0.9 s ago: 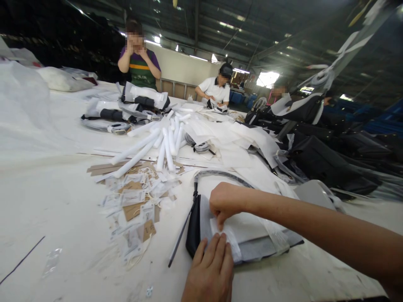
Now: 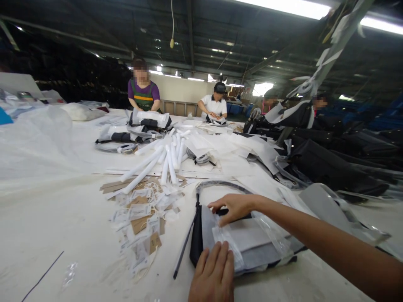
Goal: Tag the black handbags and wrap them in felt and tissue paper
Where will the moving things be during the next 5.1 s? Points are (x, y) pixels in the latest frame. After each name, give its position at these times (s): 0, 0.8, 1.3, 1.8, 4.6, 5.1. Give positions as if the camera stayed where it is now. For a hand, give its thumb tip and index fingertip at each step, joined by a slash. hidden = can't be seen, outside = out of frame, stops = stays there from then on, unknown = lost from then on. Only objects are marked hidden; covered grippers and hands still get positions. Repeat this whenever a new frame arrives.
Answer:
black handbag wrapped in felt: (242, 237) (242, 237) (245, 245) (243, 239) (257, 202) (259, 222)
coiled strap in translucent wrap: (203, 159) (203, 159) (203, 159) hidden (214, 164) (231, 165)
piece of clear tape: (218, 225) (222, 227) (229, 233) (229, 233) hidden hidden
left hand: (231, 270)/(233, 254) (231, 274)/(233, 252) (211, 250)/(211, 229) (211, 222)/(191, 199) (221, 152)/(218, 158) (255, 151)/(246, 162)
right hand: (218, 224)/(207, 207) (211, 217)/(213, 216) (260, 209)/(256, 203) (290, 235)/(287, 218) (268, 202)/(262, 190) (272, 185)/(262, 179)

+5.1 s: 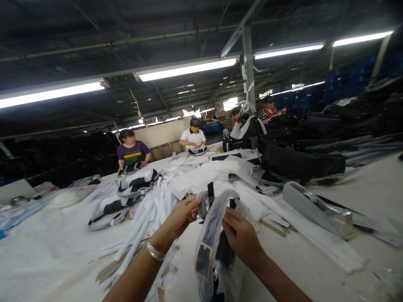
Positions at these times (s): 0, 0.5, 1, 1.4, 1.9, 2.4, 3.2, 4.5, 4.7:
black handbag wrapped in felt: (224, 260) (235, 269) stops
coiled strap in translucent wrap: (204, 204) (211, 179) (229, 190) (235, 188) (237, 185) (231, 190) (223, 195) (194, 189) (198, 213)
left hand: (201, 198)/(203, 205) (202, 199)/(204, 189) (227, 202)/(225, 193) (234, 189)/(228, 193) (236, 187)/(224, 194) (225, 184)/(224, 188) (217, 184)/(218, 190) (193, 193)/(192, 193) (200, 209)/(199, 212)
right hand: (225, 219)/(217, 216) (233, 195)/(223, 191) (234, 201)/(231, 199) (238, 190)/(237, 190) (237, 182)/(235, 180) (229, 186)/(228, 185) (227, 198)/(222, 198) (232, 218)/(226, 219) (222, 223)/(220, 234)

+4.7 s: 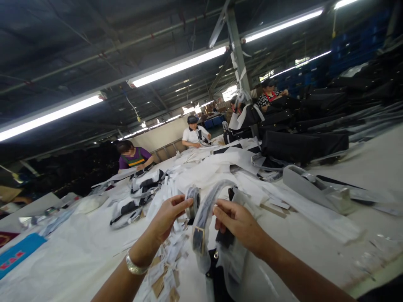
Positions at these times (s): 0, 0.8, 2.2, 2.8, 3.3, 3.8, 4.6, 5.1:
black handbag wrapped in felt: (225, 253) (225, 253) (221, 246) (217, 246) (216, 243) (215, 245) (219, 261) (221, 263)
coiled strap in translucent wrap: (192, 202) (210, 205) (206, 208) (207, 208) (207, 206) (206, 209) (209, 213) (209, 212)
cream and brown paper strip: hidden hidden (273, 201) (246, 218) hidden hidden (226, 230) (224, 226)
left hand: (194, 198)/(195, 201) (205, 197)/(215, 208) (206, 209)/(210, 206) (207, 210)/(212, 210) (206, 210)/(210, 207) (202, 210)/(209, 210) (216, 214)/(216, 214) (214, 211)/(215, 213)
right hand: (212, 208)/(212, 218) (207, 202)/(207, 200) (269, 198)/(267, 197) (248, 209)/(243, 212) unknown

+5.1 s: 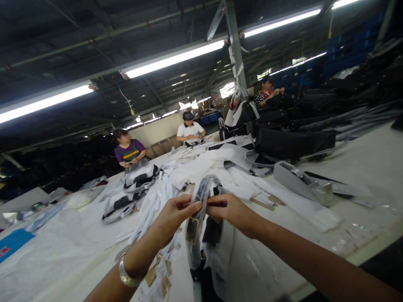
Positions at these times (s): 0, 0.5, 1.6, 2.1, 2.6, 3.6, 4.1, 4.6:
cream and brown paper strip: (215, 216) hidden (216, 221) (214, 222) (187, 203) (193, 212) (198, 209) (199, 211)
left hand: (205, 203)/(207, 205) (207, 203)/(205, 212) (207, 214)/(207, 213) (206, 213)/(205, 217) (185, 209)/(173, 193) (194, 212)/(193, 214) (193, 213)/(198, 209) (198, 221)/(197, 202)

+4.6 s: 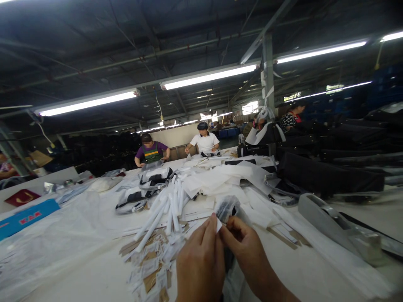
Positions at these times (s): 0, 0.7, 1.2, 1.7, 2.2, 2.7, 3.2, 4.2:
black handbag wrapped in felt: (230, 275) (224, 273) (228, 255) (229, 253) (229, 255) (225, 262) (220, 270) (227, 277)
coiled strap in translucent wrap: (226, 213) (223, 216) (219, 216) (217, 216) (217, 217) (222, 217) (224, 218) (230, 220)
cream and brown paper strip: (219, 225) (218, 222) (211, 225) (207, 226) (207, 225) (219, 224) (222, 226) (228, 229)
piece of clear tape: hidden hidden hidden hidden (380, 250) (269, 238) (223, 227) (228, 231)
left hand: (215, 236)/(217, 214) (221, 228)/(219, 218) (218, 221)/(208, 213) (211, 219)/(203, 213) (213, 223)/(205, 214) (223, 224)/(217, 217) (227, 232)/(222, 222) (230, 233)/(225, 222)
right hand: (216, 226)/(222, 235) (222, 226)/(217, 228) (271, 219)/(268, 210) unknown

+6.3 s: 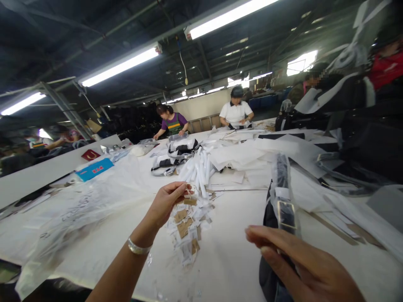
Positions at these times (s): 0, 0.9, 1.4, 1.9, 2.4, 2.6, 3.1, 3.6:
brown hang tag with string: (189, 200) (291, 239) (318, 261) (372, 293) outside outside (343, 289) outside
left hand: (187, 184)/(190, 188) (267, 205)/(258, 208) (268, 204)/(265, 178) (337, 217)/(329, 195) (338, 246)/(344, 228) (278, 218)/(277, 213) (299, 247)/(291, 245) (259, 242)/(258, 250)
right hand: (263, 252)/(251, 233) (303, 235)/(297, 222) (355, 245)/(352, 241) (355, 296)/(353, 273) (378, 266)/(349, 261) (359, 250)/(346, 260) (296, 228)/(291, 237) (332, 278)/(319, 283)

